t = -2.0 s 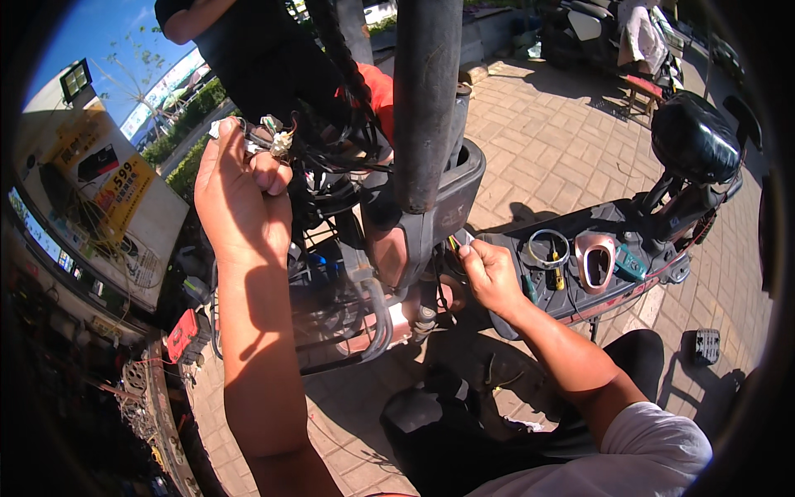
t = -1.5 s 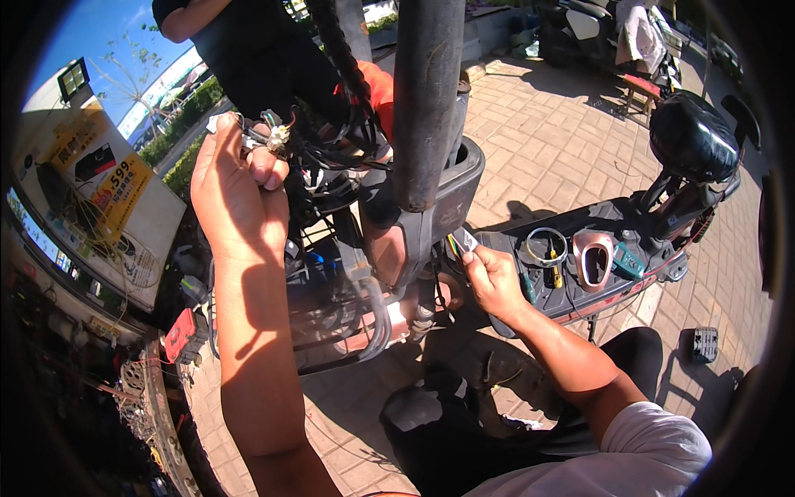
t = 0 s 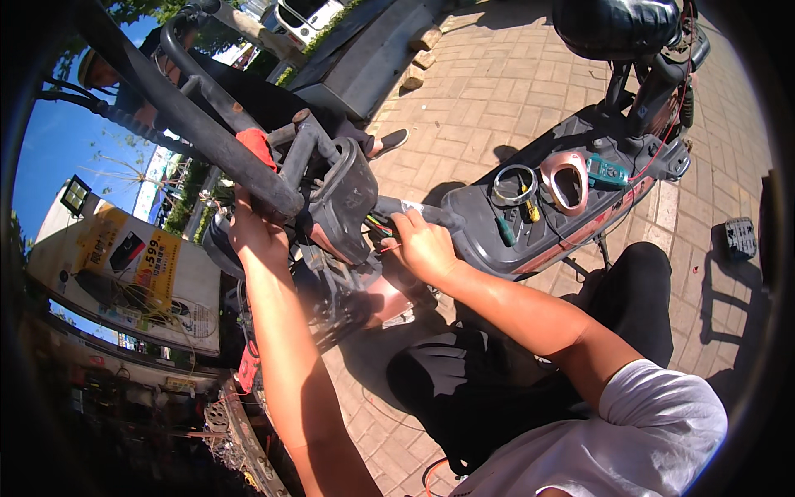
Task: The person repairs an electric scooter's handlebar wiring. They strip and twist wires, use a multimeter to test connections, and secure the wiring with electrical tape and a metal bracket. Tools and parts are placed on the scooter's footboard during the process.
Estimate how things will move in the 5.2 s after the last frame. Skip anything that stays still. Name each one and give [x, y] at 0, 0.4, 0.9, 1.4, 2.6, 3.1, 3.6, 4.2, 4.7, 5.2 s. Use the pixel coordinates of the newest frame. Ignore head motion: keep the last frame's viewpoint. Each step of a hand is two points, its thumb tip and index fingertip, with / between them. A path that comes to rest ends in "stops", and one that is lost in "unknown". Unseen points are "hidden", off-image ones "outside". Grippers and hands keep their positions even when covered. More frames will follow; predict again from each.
sheathed cable with multicoloured wires: [379, 225] [375, 225] [401, 241] [409, 240] [398, 247] [395, 249] [382, 253] [384, 252] [379, 262] [385, 257]
left hand: [234, 184]/[249, 177] [258, 174]/[263, 167] [283, 190]/[285, 176] [310, 222]/[310, 213] [392, 254]/[404, 252] [389, 257]/[395, 254] [375, 255]/[385, 251] [371, 249]/[384, 246] [372, 257]/[382, 250] [393, 254]/[393, 255]
right hand: [388, 241]/[394, 220] [375, 239]/[387, 230] [418, 255]/[429, 253] [422, 250]/[433, 247] [421, 243]/[420, 249] [422, 240]/[426, 247] [437, 261]/[437, 254] [603, 300]/[598, 284] [545, 355]/[547, 356] [544, 367]/[546, 361]

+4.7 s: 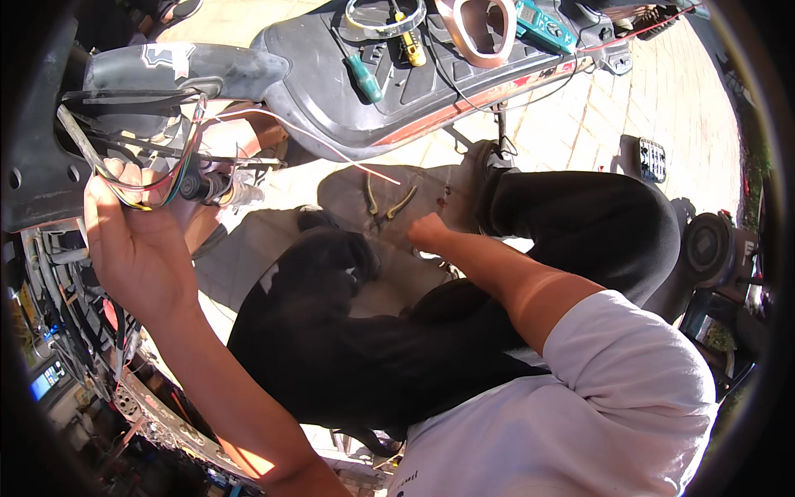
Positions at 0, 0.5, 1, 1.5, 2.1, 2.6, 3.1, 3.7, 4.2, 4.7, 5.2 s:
sheathed cable with multicoloured wires: [119, 189] [124, 176] [114, 170] [117, 177] [125, 155] [112, 178] [104, 173] [115, 167] [110, 169] [118, 162] [117, 163]
left hand: [104, 186]/[122, 159] [133, 164]/[139, 163] [102, 171]/[123, 139] [112, 190]/[125, 168] [125, 160]/[140, 130] [117, 172]/[141, 129] [115, 175]/[133, 120] [120, 161]/[143, 131] [112, 162]/[141, 131] [118, 150]/[149, 135] [118, 169]/[130, 158]
right hand: [421, 241]/[423, 241] [421, 254]/[421, 245] [421, 246]/[420, 240] [415, 257]/[416, 253] unknown

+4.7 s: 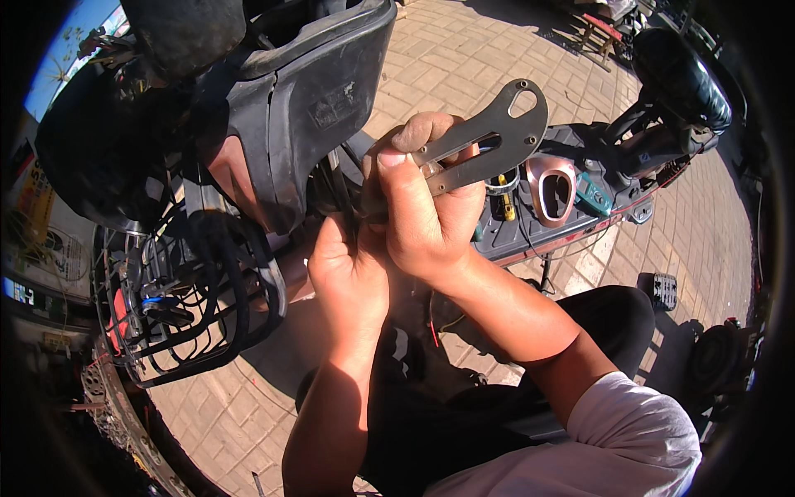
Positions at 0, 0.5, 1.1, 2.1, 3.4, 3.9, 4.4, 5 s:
grey metal utility knife: [462, 152] [475, 157] [455, 150] [432, 123] [430, 113] [437, 116] [399, 184] [388, 185]
left hand: [374, 215]/[376, 214] [341, 222]/[348, 219] [332, 225]/[351, 212] [366, 217]/[369, 200] [361, 204]/[367, 204] [359, 204]/[372, 214] [333, 203]/[343, 201] [331, 211]/[337, 209]
right hand: [389, 154]/[394, 144] [415, 159]/[422, 148] [386, 165]/[382, 153] [373, 149]/[363, 144] [367, 132]/[360, 132] [377, 125]/[374, 123] [369, 226]/[369, 210] [367, 223]/[361, 224]

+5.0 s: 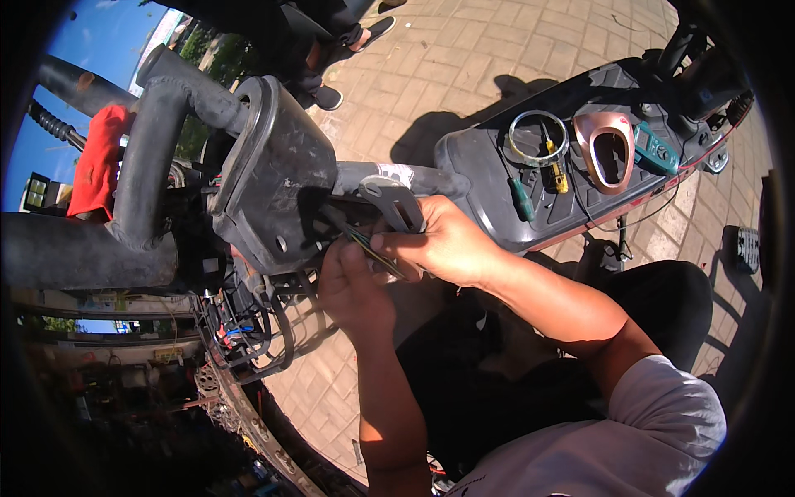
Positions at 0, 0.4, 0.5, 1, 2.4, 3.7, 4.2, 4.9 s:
grey metal utility knife: [395, 206] [384, 221] [393, 210] [397, 203] [452, 254] [435, 296] [392, 223] [373, 192]
sheathed cable with multicoloured wires: [364, 245] [353, 229] [378, 247] [372, 240] [370, 244] [374, 245] [364, 233] [349, 214]
left hand: [347, 243]/[360, 234] [354, 224]/[362, 229] [351, 224]/[359, 229] [349, 246]/[361, 220] [370, 253]/[365, 219] [384, 257]/[396, 233] [382, 262]/[401, 233] [392, 255]/[409, 245]
right hand: [379, 248]/[377, 247] [385, 245]/[384, 237] [382, 240]/[383, 236] [384, 239]/[382, 244] [455, 271]/[443, 256] [451, 293]/[431, 287] [377, 264]/[386, 258] [347, 227]/[356, 225]

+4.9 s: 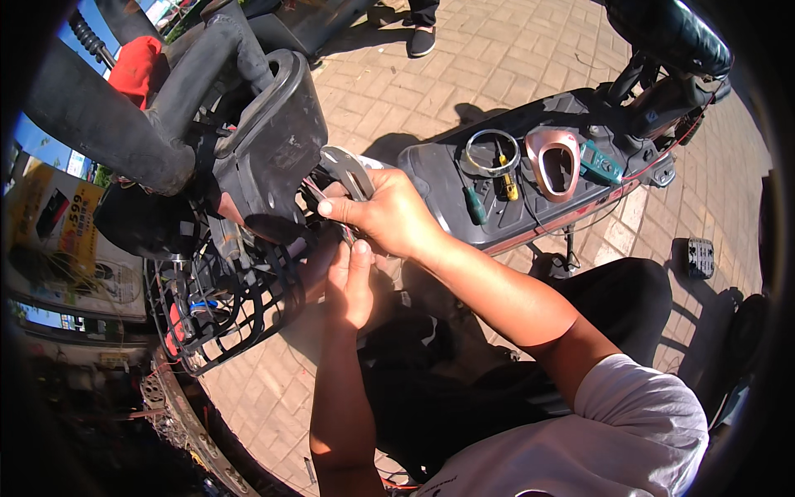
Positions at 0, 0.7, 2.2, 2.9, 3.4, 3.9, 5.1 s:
grey metal utility knife: [349, 176] [340, 174] [340, 183] [352, 192] [347, 197] [385, 176] [450, 169]
sheathed cable with multicoloured wires: [323, 199] [311, 190] [312, 192] [318, 198] [317, 199] [333, 215] [325, 216]
left hand: [358, 242]/[372, 237] [156, 218]/[101, 198] [174, 145]/[149, 127] [182, 179]/[161, 133] [200, 261]/[165, 234] [319, 204]/[332, 204] [330, 229]/[327, 210]
right hand: [323, 205]/[330, 207] [321, 193]/[318, 201] [325, 199]/[328, 207] [334, 210]/[337, 218] [326, 219]/[326, 223] [365, 190]/[360, 202] [417, 207]/[423, 166]

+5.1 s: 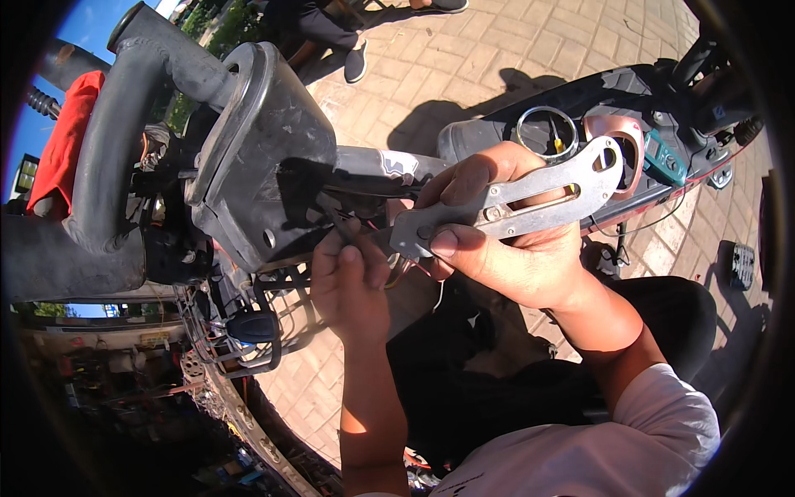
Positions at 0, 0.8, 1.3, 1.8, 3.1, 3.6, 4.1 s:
grey metal utility knife: [503, 209] [470, 218] [459, 215] [447, 198] [435, 163] stops
left hand: [352, 248]/[350, 222] [390, 269]/[359, 227] [390, 263]/[355, 221] [386, 255]/[355, 226] [366, 230]/[361, 243] [362, 224]/[363, 245] [362, 221]/[364, 236]
right hand: [454, 264]/[465, 202] [401, 240]/[402, 237] [390, 235]/[386, 224] [380, 233]/[382, 224] [365, 199]/[367, 193] [361, 192]/[360, 186] [367, 188]/[366, 176]

